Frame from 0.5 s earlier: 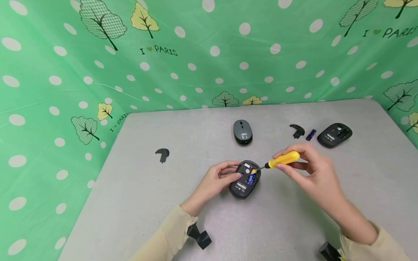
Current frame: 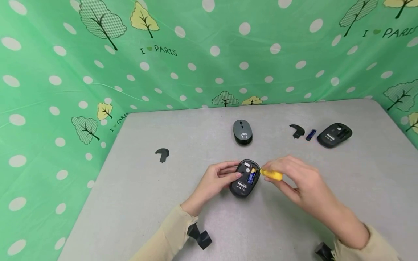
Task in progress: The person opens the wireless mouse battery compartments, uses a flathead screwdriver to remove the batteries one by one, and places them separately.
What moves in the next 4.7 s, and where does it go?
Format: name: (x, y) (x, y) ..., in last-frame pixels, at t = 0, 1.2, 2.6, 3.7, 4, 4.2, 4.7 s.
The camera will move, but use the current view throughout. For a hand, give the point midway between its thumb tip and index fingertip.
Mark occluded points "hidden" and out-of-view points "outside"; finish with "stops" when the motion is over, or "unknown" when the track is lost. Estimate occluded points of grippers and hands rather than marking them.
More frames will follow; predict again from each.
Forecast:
yellow-handled screwdriver: (269, 174) (302, 149) (314, 175) stops
right hand: (265, 174) (305, 142) (312, 163) (301, 160) (293, 161) (286, 162) (264, 167)

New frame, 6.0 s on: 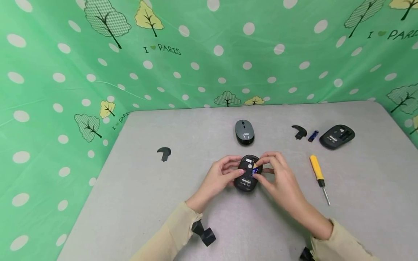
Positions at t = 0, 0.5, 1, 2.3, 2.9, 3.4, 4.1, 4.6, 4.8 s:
black wireless mouse: (248, 173) (247, 174) (246, 175) (239, 172) (234, 170) (220, 166) (186, 152) (180, 153) (179, 153)
left hand: (242, 166) (242, 166) (241, 167) (233, 165) (227, 163) (212, 159) (177, 145) (172, 146) (171, 147)
right hand: (256, 173) (255, 172) (254, 173) (264, 166) stops

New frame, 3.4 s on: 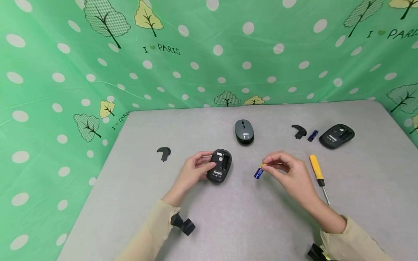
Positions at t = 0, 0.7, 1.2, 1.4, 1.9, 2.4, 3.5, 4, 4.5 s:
black wireless mouse: (219, 166) (185, 152) (180, 153) (179, 153) stops
blue and gold battery: (259, 172) (260, 173) (260, 172) (259, 172) (257, 171) (245, 166) (195, 158) stops
left hand: (212, 159) (177, 145) (171, 146) (171, 146) (168, 146) (163, 143) (161, 142) (161, 142) (166, 140)
right hand: (263, 166) (263, 167) (263, 167) (263, 167) (260, 165) (245, 159) (193, 151) (192, 151) (199, 150)

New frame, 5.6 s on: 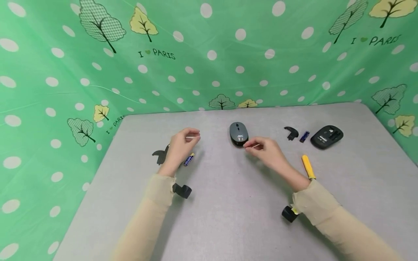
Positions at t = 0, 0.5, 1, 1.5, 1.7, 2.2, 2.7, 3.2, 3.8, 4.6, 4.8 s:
gray-topped wireless mouse: (239, 133) (239, 133) (238, 134) (240, 133) (239, 133) (235, 133) (235, 137) (240, 146) (242, 156) (241, 160) (240, 163)
left hand: (196, 134) (217, 134) (236, 131) (241, 134) (241, 134) (234, 130) (230, 131) (231, 141) (231, 153) (230, 159) (229, 155)
right hand: (244, 149) (259, 150) (265, 151) (266, 151) (266, 151) (265, 151) (263, 149) (253, 147) (252, 149) (251, 155) (249, 162)

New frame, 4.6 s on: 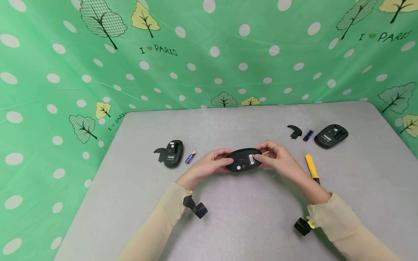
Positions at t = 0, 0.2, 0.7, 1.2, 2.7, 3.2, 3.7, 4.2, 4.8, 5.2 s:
gray-topped wireless mouse: (244, 159) (243, 162) (243, 166) (242, 159) (242, 165) (241, 167) (238, 168) (233, 170) stops
black battery cover: (234, 156) (234, 154) (240, 153) (244, 146) (245, 149) (245, 141) (238, 130) (229, 131) (227, 135) (228, 136)
right hand: (253, 154) (252, 161) (243, 166) (244, 156) (248, 146) (249, 137) (242, 126) (231, 126) (231, 127) (239, 126)

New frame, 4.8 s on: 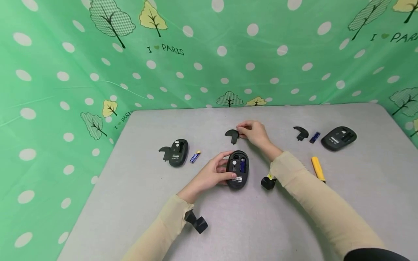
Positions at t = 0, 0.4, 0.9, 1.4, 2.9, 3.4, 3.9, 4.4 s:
yellow-handled screwdriver: (319, 171) (319, 171) (319, 171) (319, 171) (319, 171) (325, 181) (326, 181) (315, 174)
right hand: (236, 127) (244, 126) (262, 127) (281, 128) (313, 147) (315, 158) (316, 167) (309, 158)

